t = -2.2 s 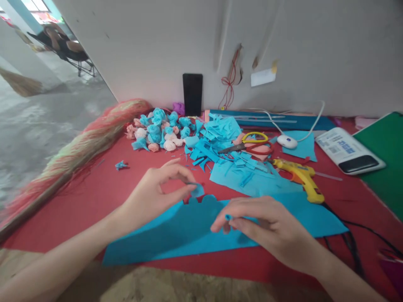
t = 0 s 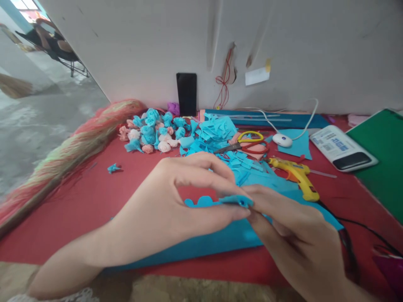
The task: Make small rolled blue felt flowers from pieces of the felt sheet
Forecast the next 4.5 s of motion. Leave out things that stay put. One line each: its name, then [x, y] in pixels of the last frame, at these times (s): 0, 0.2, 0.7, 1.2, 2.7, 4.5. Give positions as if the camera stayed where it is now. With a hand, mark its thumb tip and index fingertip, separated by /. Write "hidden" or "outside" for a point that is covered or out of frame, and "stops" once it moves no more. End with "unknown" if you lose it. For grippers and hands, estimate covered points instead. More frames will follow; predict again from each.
small blue felt petal: [233, 200] [232, 201] [230, 197] [229, 195] [247, 182] [238, 177]
wire stem with rolled blue felt tip: [244, 205] [242, 206] [241, 204] [241, 204] [257, 199] [250, 203]
yellow hot glue gun: [298, 175] [298, 175] [298, 175] [298, 175] [298, 175] [318, 163]
left hand: [242, 212]/[261, 211] [238, 211]/[257, 211] [243, 212]/[247, 222] [236, 207]/[237, 223] [258, 202]/[258, 215] [254, 191]/[249, 201]
right hand: [244, 205]/[231, 221] [244, 206]/[235, 220] [244, 215]/[233, 224] [236, 212]/[241, 251] [242, 202]/[231, 234] [320, 170]/[320, 172]

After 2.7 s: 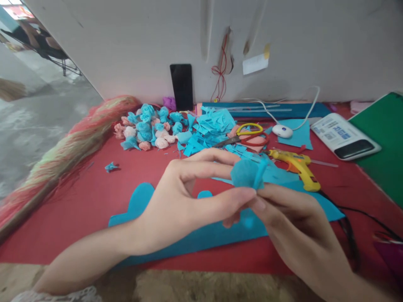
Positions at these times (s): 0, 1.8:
small blue felt petal: [244, 174] [235, 169]
wire stem with rolled blue felt tip: [256, 191] [248, 196]
yellow hot glue gun: [298, 165] [319, 153]
left hand: [257, 195]/[257, 208] [253, 183]/[248, 194]
right hand: [240, 195]/[228, 230] [322, 159]/[321, 162]

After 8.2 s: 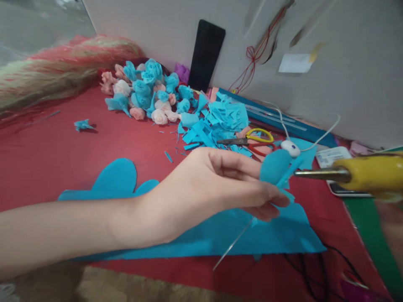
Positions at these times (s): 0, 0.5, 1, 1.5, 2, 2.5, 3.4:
small blue felt petal: [275, 167] [275, 164] [275, 155] [302, 193] hidden hidden hidden
yellow hot glue gun: hidden hidden [308, 182] [338, 188] hidden hidden hidden
left hand: [282, 188]/[277, 202] [283, 185]/[274, 200] [281, 181]/[273, 190] unknown

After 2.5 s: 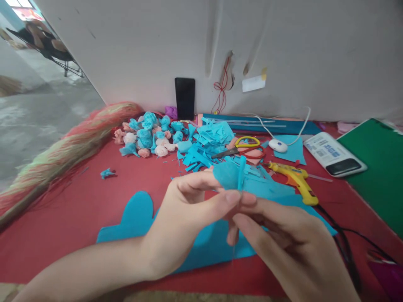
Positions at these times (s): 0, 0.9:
small blue felt petal: [227, 174] [235, 191]
wire stem with rolled blue felt tip: [238, 203] [252, 206]
left hand: [245, 193]/[232, 210] [236, 182]/[268, 217]
right hand: [236, 220]/[230, 230] [239, 209]/[242, 256]

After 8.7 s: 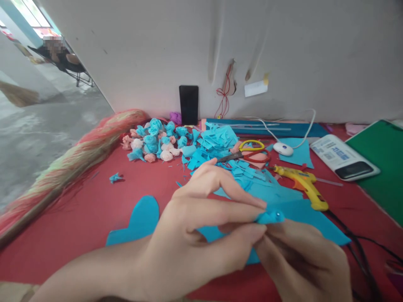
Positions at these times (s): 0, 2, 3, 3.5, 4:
small blue felt petal: [269, 218] [285, 175] [312, 234] [300, 221] [274, 195]
wire stem with rolled blue felt tip: [277, 217] [276, 226] [290, 220] [275, 222] [261, 200]
left hand: [260, 228]/[273, 233] [198, 136]/[210, 158] [295, 216]/[317, 213] [284, 229]/[296, 221] [259, 203]/[276, 211]
right hand: [244, 230]/[237, 228] [274, 186]/[258, 217] [265, 210]/[263, 214] [258, 222]/[240, 236] [246, 202]/[229, 226]

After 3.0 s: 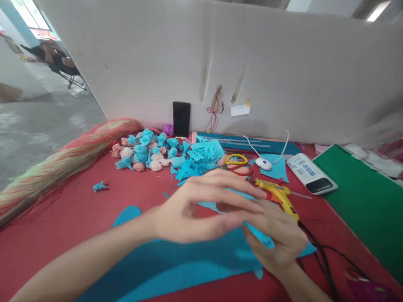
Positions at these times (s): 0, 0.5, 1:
small blue felt petal: [259, 236] [255, 226] [241, 205]
wire stem with rolled blue felt tip: [247, 226] [239, 228] [233, 210]
left hand: [248, 222]/[265, 219] [243, 233]/[252, 226] [228, 212]/[239, 218]
right hand: [233, 219]/[224, 219] [226, 228]/[211, 242] [219, 211]/[206, 235]

